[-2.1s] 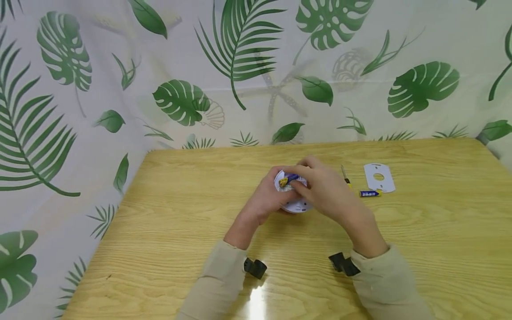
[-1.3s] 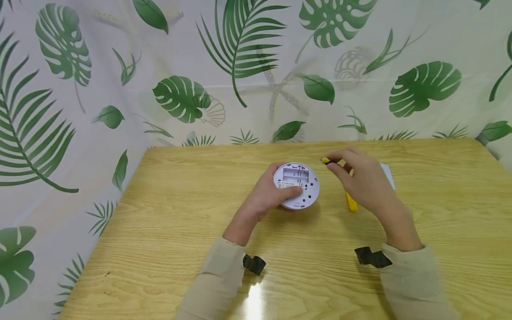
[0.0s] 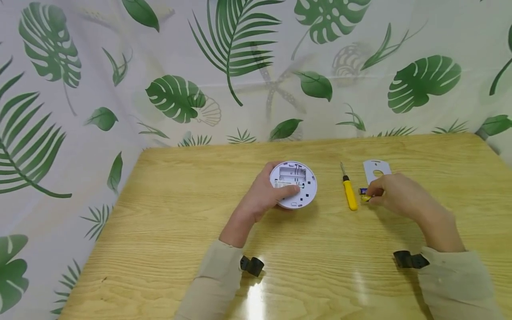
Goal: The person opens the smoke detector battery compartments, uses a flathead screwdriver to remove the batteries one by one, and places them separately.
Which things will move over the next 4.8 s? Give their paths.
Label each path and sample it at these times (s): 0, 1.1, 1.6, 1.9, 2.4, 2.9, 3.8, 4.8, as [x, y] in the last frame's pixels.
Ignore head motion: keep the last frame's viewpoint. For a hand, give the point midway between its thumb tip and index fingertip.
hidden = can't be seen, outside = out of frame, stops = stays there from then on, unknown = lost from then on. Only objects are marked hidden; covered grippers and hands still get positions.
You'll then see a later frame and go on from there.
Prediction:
round white smoke detector: [294, 185] [294, 186] [294, 186] [294, 186] [292, 183] [292, 183] [294, 184] [293, 172]
white mounting plate cover: [378, 172] [378, 172] [378, 172] [378, 172] [374, 175] [368, 176] [359, 149] [333, 165]
left hand: [298, 175] [298, 175] [298, 176] [298, 176] [296, 173] [297, 173] [298, 173] [284, 162]
right hand: [366, 198] [369, 199] [374, 196] [373, 192] [374, 167] [371, 168] [365, 134] [335, 149]

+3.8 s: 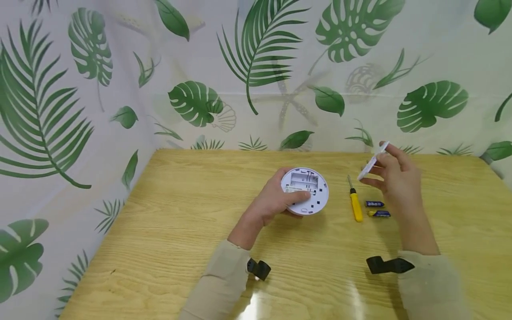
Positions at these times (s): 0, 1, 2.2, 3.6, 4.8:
round white smoke detector: [305, 191] [304, 180] [313, 180] stops
white mounting plate cover: [374, 160] [346, 173] [327, 178] [315, 180] [315, 177]
left hand: [309, 181] [296, 169] [309, 172] [303, 167] [304, 166]
right hand: [375, 148] [347, 160] [329, 174] [329, 166] [331, 165]

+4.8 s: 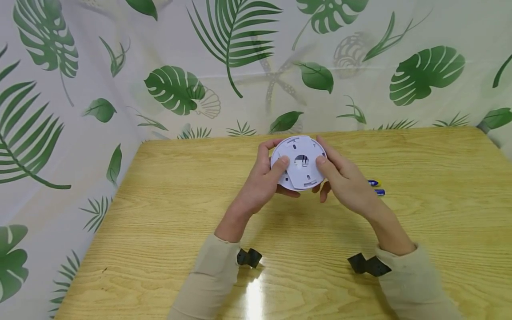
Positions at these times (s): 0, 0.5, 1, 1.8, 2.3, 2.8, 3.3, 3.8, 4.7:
round white smoke detector: [298, 164] [294, 161] [295, 162] [294, 163] [297, 166] [302, 173] [298, 176] [302, 175] [291, 167]
white mounting plate cover: [302, 163] [298, 158] [295, 156] [294, 161] [296, 165] [301, 173] [298, 176] [300, 174] [290, 167]
left hand: [291, 151] [287, 146] [288, 147] [288, 147] [291, 150] [296, 157] [295, 161] [293, 165] [288, 155]
right hand: [318, 149] [318, 147] [315, 148] [311, 154] [312, 151] [311, 157] [307, 166] [316, 155] [310, 162]

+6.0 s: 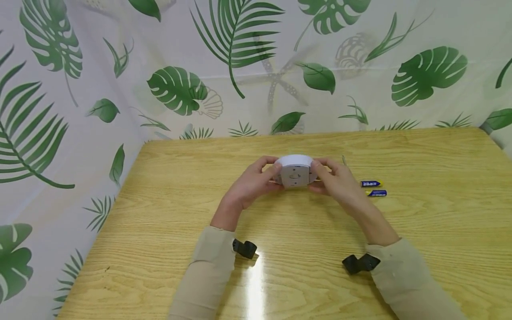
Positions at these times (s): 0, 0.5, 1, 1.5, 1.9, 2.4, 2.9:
round white smoke detector: [295, 166] [297, 178] [296, 185] [297, 189] [299, 176] [299, 176] hidden
left hand: [287, 165] [293, 174] [292, 181] [293, 184] [290, 183] [293, 178] unknown
right hand: [314, 163] [312, 175] [309, 182] [308, 187] [315, 179] [312, 180] unknown

